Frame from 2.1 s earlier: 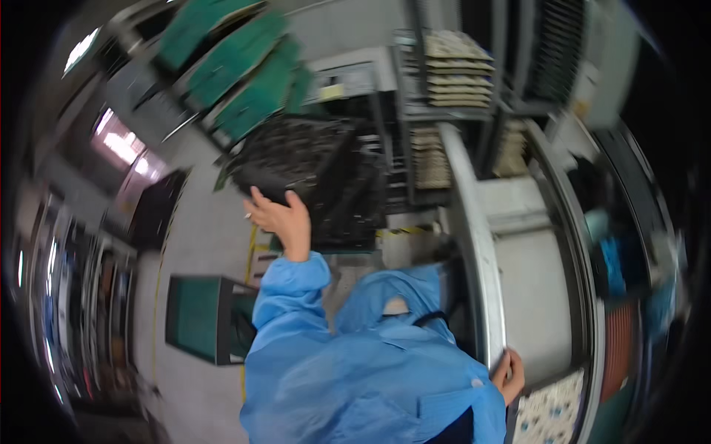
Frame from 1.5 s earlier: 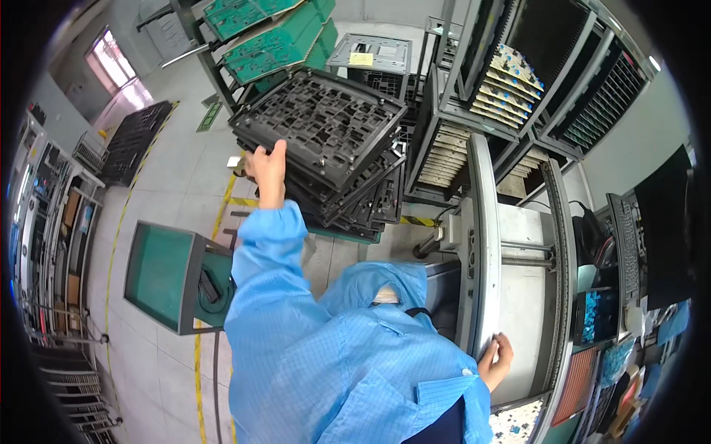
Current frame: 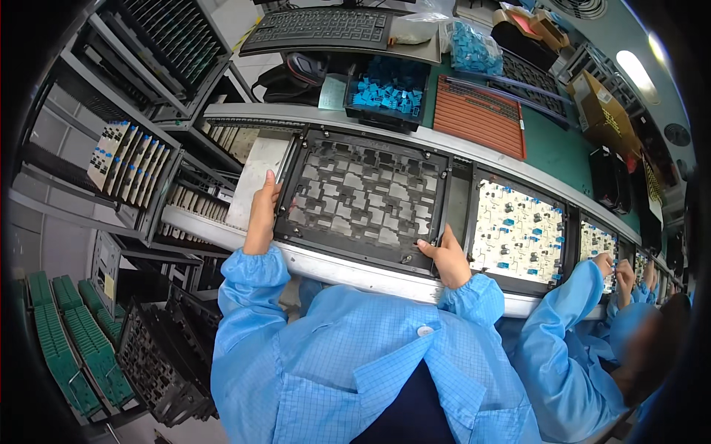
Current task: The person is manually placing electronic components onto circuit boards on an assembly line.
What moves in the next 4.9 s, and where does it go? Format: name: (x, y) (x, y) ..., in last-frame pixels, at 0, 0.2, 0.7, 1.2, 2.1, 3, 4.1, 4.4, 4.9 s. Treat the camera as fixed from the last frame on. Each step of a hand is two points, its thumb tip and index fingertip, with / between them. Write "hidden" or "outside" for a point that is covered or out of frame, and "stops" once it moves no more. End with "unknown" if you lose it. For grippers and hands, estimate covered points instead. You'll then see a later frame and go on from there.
cream circuit board panel: (107, 153) (107, 153) (108, 153) (114, 157) (222, 166) (360, 165) (371, 195) stops
left hand: (267, 172)/(293, 190) (267, 179)/(284, 196) (100, 187)/(110, 186) (115, 189)/(117, 186) (274, 231)/(247, 199) (265, 169)/(274, 196) (305, 153)/(310, 133) stops
right hand: (417, 241)/(426, 222) (416, 242)/(432, 223) (417, 221)/(413, 219) (424, 226)/(428, 217) (424, 195)/(407, 171) (468, 146)/(458, 136) (448, 159)/(441, 154) (454, 167)/(449, 160) (460, 172)/(454, 159)

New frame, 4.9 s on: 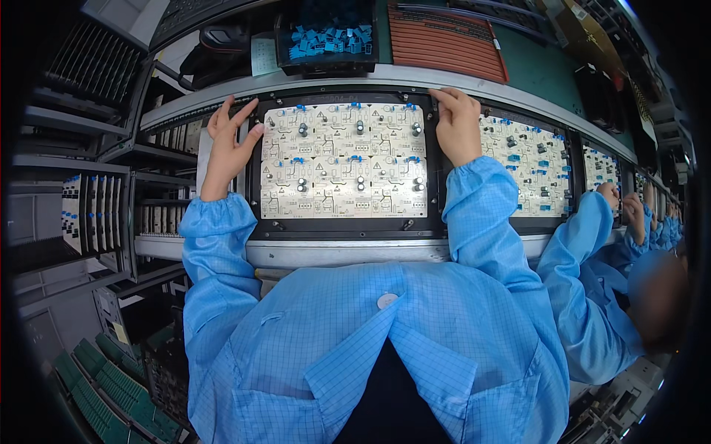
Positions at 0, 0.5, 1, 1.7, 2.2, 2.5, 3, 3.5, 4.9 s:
left hand: (261, 128)/(257, 106) (270, 119)/(269, 98) (267, 121)/(273, 101) (267, 121)/(276, 102) (263, 126)/(276, 109) (265, 127)/(264, 109) (263, 126)/(267, 113) (257, 215)/(258, 195) (284, 206)/(285, 199)
right hand: (440, 105)/(430, 92) (428, 114)/(434, 106) (431, 109)/(418, 91) (422, 109)/(404, 101) (426, 108)/(406, 100) (439, 104)/(421, 87) (451, 103)/(440, 87) (439, 196)/(441, 184) (412, 209)/(416, 211)

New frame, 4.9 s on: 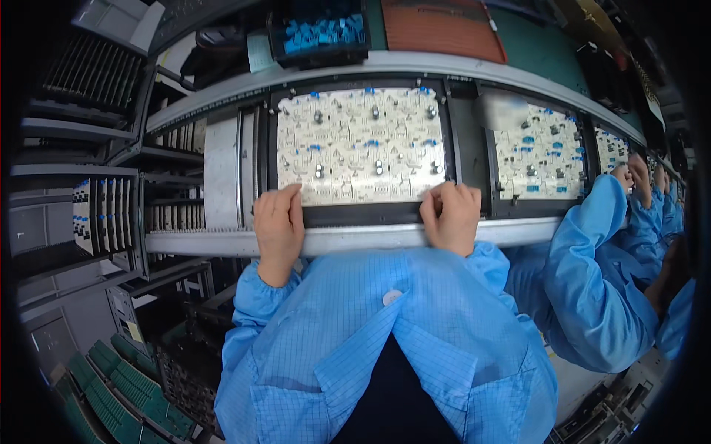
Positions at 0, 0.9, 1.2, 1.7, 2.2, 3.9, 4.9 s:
small blue connector: hidden hidden hidden (340, 16) (319, 66) (292, 102) (293, 124)
left hand: (299, 199)/(299, 192) (354, 26)/(346, 16) (340, 34)/(344, 21) (333, 9)/(338, 14) (317, 61)/(325, 58) (280, 123)/(288, 103) (284, 126)/(297, 110)
right hand: (429, 197)/(433, 200) (443, 190)/(438, 178) (444, 189)/(438, 180) (447, 187)/(439, 182) (464, 150)/(462, 134) (488, 108)/(488, 104) (466, 119)/(464, 120)

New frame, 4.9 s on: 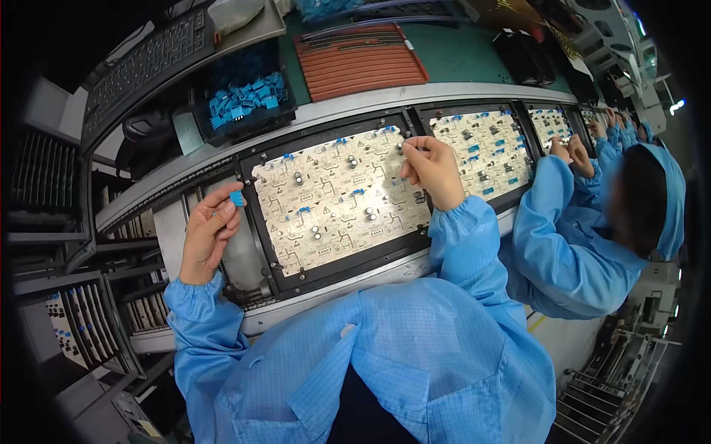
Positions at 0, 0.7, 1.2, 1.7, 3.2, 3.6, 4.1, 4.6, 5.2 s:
small blue connector: (238, 199) (227, 194) (224, 196) (225, 197) (225, 199) (220, 202) (228, 210) (374, 183) (401, 165)
left hand: (230, 204)/(238, 183) (228, 210)/(239, 192) (229, 215)/(240, 198) (231, 215)/(243, 200) (230, 211)/(239, 197) (232, 209)/(242, 199) (230, 222)/(232, 207) (352, 189)/(347, 178) (381, 168)/(380, 161)
right hand: (405, 146)/(403, 146) (386, 145)/(389, 149) (387, 144)/(390, 150) (386, 143)/(391, 151) (359, 55)/(356, 52) (348, 43)/(339, 40) (443, 176)/(443, 173) (433, 188)/(430, 184) (436, 190)/(434, 184)

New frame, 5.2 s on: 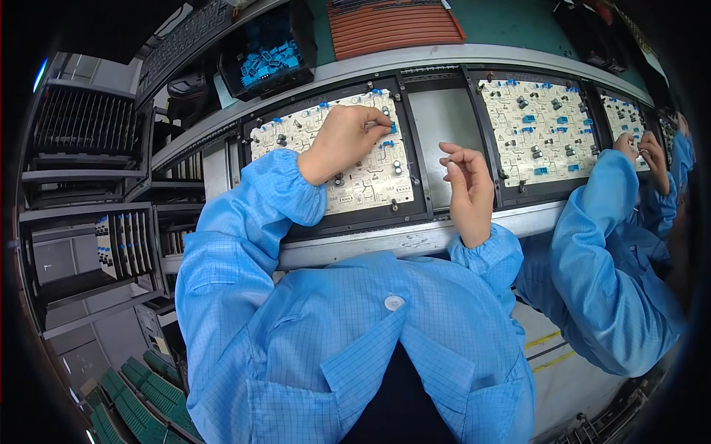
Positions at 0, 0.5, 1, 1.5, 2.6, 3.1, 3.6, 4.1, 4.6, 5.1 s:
left hand: (388, 131)/(390, 123) (389, 137)/(392, 129) (387, 136)/(373, 135) (386, 137)/(366, 137) (222, 149)/(224, 140) (245, 167)/(259, 165) (232, 161)/(242, 153) (223, 157)/(237, 154) stops
right hand: (453, 166)/(450, 158) (448, 169)/(445, 161) (443, 171)/(440, 164) (439, 178)/(435, 171) (489, 184)/(487, 178) (394, 175)/(400, 172) (393, 156)/(403, 164) (397, 158)/(406, 166) (400, 166)/(409, 170) (397, 168)/(405, 168)

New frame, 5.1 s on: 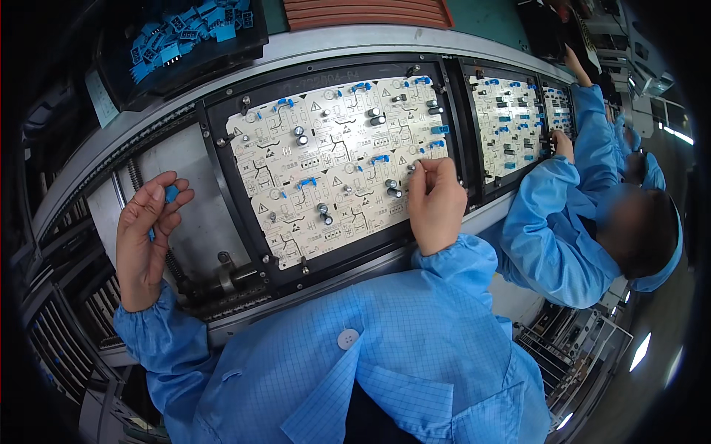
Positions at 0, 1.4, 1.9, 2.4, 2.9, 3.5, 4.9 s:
small blue connector: (171, 193) (206, 156) (332, 193) (429, 186) stops
left hand: (157, 186)/(173, 174) (206, 160)/(211, 133) (317, 206)/(318, 183) (420, 190)/(425, 184) (415, 196)/(423, 188) (421, 184)/(407, 186) (195, 218)/(195, 217)
right hand: (418, 168)/(425, 167) outside (461, 169)/(462, 160) (465, 180)/(469, 174) (465, 186)/(468, 180) (464, 189)/(468, 182) (483, 177)/(484, 169)

